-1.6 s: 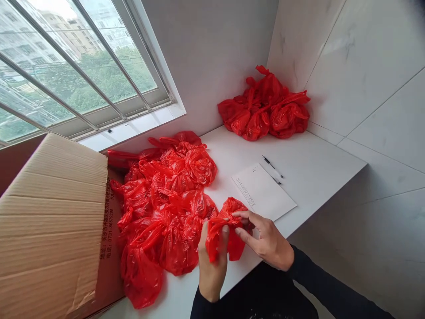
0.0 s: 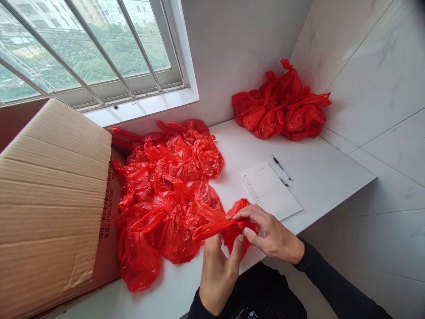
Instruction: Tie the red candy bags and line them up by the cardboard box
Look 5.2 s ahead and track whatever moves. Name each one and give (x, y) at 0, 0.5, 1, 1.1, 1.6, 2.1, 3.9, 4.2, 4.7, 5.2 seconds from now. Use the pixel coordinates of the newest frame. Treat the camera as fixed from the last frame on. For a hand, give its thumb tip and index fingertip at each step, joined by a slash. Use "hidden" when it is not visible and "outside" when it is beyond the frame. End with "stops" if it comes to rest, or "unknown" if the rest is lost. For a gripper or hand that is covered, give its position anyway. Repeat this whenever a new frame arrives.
red plastic candy bag: (236, 230) (236, 235) (236, 241) (238, 242) (240, 244) (236, 245) (243, 241) (239, 246) (236, 244) (236, 245)
left hand: (237, 235)/(233, 233) (223, 238)/(225, 238) (226, 247)/(227, 237) (231, 248)/(231, 241) (216, 241)/(214, 243) (200, 249)/(197, 228) (240, 238)/(228, 224) (229, 228)/(225, 221) (229, 228)/(223, 213) (228, 236)/(224, 221)
right hand: (247, 229)/(236, 222) (253, 224)/(247, 221) (255, 224)/(250, 218) (249, 228)/(247, 224) (260, 218)/(265, 227) (307, 246)/(327, 241) (261, 236)/(263, 245) (249, 245)/(241, 246) (245, 244)/(241, 245) (250, 237)/(248, 238)

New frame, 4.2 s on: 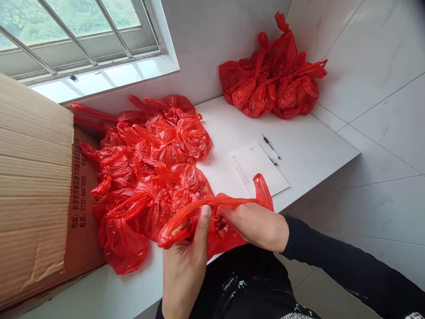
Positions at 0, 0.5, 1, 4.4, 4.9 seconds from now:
red plastic candy bag: (222, 227) (219, 225) (219, 226) (249, 239) (235, 247)
right hand: (234, 224)/(226, 226) (230, 224)/(225, 225) (235, 216)/(233, 218) (310, 211)/(306, 195) (277, 220)/(266, 213)

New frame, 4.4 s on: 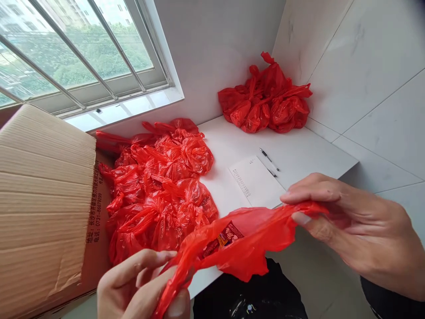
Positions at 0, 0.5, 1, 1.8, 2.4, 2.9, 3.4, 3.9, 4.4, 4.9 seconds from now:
red plastic candy bag: (242, 242) (232, 247) (220, 254) (217, 268) (216, 250) (221, 245) (226, 253) (233, 247) (228, 242) (228, 239)
right hand: (291, 217)/(285, 203) (264, 225)/(251, 218) (225, 239)/(219, 233) (214, 244)/(212, 244) (216, 231)/(223, 238) (223, 250)/(200, 219) (216, 225)/(218, 233) (250, 205)/(254, 216) (236, 235)/(225, 217) (240, 234)/(228, 218)

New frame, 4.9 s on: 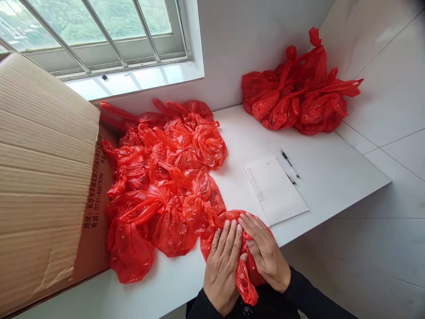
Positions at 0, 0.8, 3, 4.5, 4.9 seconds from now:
red plastic candy bag: (236, 244) (230, 208) (225, 192) stops
small red plastic candy bag: hidden hidden hidden (267, 191) (240, 250)
left hand: (240, 254)/(244, 231) (221, 170)/(224, 168) unknown
right hand: (250, 241)/(240, 222) (272, 191)/(253, 193) (267, 142)/(265, 138) (297, 165)/(292, 164) (258, 231)/(252, 226)

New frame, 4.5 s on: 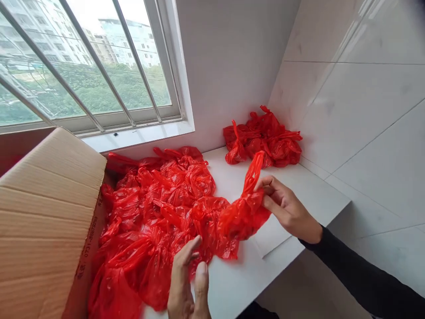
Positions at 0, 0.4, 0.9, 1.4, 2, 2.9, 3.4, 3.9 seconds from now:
small red plastic candy bag: (244, 214) (232, 275) (221, 278) (221, 284) (221, 284) (226, 290) stops
right hand: (259, 194)/(258, 193) (244, 253)/(240, 250) (240, 275)/(234, 269) (232, 282)/(230, 280) (229, 273)/(227, 267) (246, 237)/(242, 241) (236, 266)/(229, 255) (239, 272)/(242, 280)

